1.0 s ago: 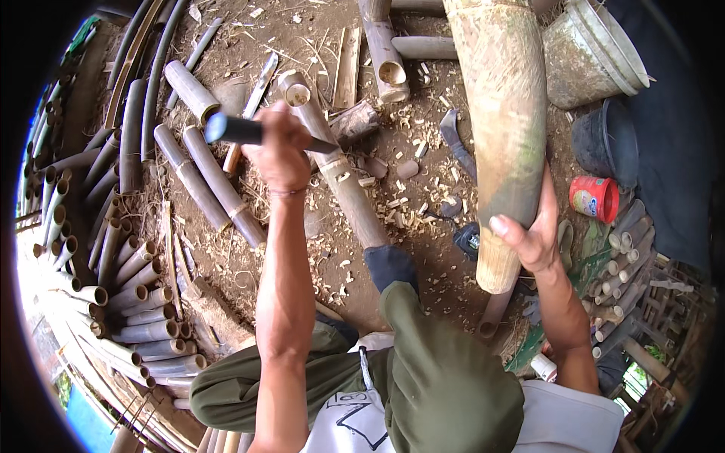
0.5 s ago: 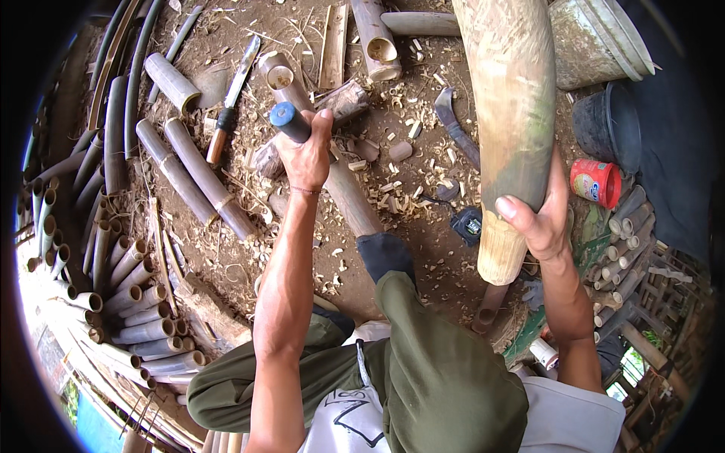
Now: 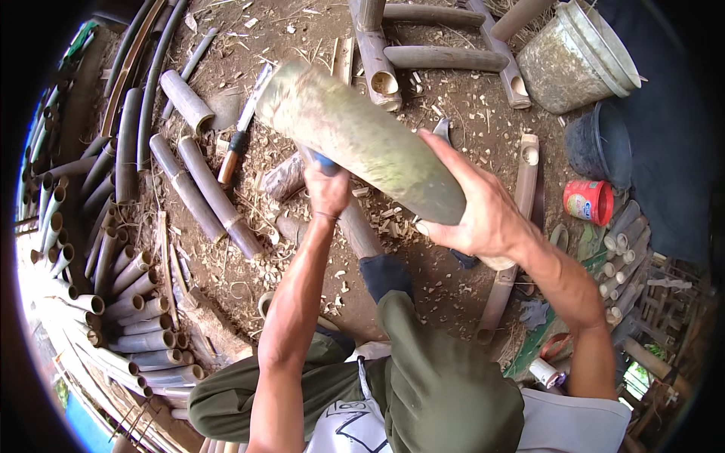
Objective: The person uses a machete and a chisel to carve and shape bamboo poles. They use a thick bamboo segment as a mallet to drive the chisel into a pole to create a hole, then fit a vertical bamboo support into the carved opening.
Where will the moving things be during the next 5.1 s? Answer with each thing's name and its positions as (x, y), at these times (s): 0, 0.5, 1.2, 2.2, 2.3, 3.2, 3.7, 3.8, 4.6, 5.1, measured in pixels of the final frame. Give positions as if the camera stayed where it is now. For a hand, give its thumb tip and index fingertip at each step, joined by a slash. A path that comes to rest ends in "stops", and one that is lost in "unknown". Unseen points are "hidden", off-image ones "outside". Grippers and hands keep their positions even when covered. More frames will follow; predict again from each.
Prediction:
blue-handled chisel: (327, 168) (293, 154) (311, 156) (350, 237) (339, 230) (316, 175) (326, 177) (327, 178) (333, 173) (321, 190)
thick bamboo mallet: (379, 153) (499, 115) (343, 115) (458, 252) (458, 255) (465, 241) (474, 219) (473, 219) (514, 151) (540, 189)
left hand: (343, 142)/(341, 139) (311, 128)/(304, 151) (335, 139)/(331, 155) (369, 219)/(354, 227) (360, 209)/(346, 217) (335, 152)/(333, 170) (350, 165)/(346, 186) (351, 167)/(347, 187) (357, 164)/(355, 182) (347, 176)/(341, 197)
right hand: (432, 214)/(436, 119) (494, 187)/(509, 103) (432, 169)/(414, 79) (466, 291)/(479, 245) (467, 291)/(478, 245) (466, 291)/(482, 235) (478, 279)/(490, 217) (478, 280)/(489, 216) (456, 167)/(470, 26) (519, 249)/(525, 147)

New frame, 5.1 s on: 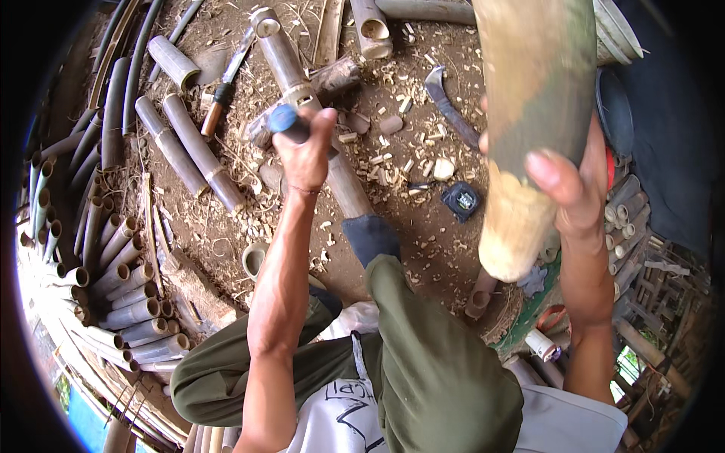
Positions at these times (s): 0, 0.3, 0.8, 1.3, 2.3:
blue-handled chisel: (299, 133) (325, 129) (328, 118) (263, 142) (392, 218)
thick bamboo mallet: (538, 96) (557, 109) (466, 41) (450, 135) (435, 258)
left hand: (327, 116)/(321, 139) (352, 115)/(341, 137) (353, 107)/(348, 123) (284, 117)/(284, 124) (403, 224)/(399, 219)
right hand: (523, 159)/(517, 62) (555, 180)/(532, 108) (473, 99)/outside (450, 214)/(484, 130) (434, 298)/(453, 254)

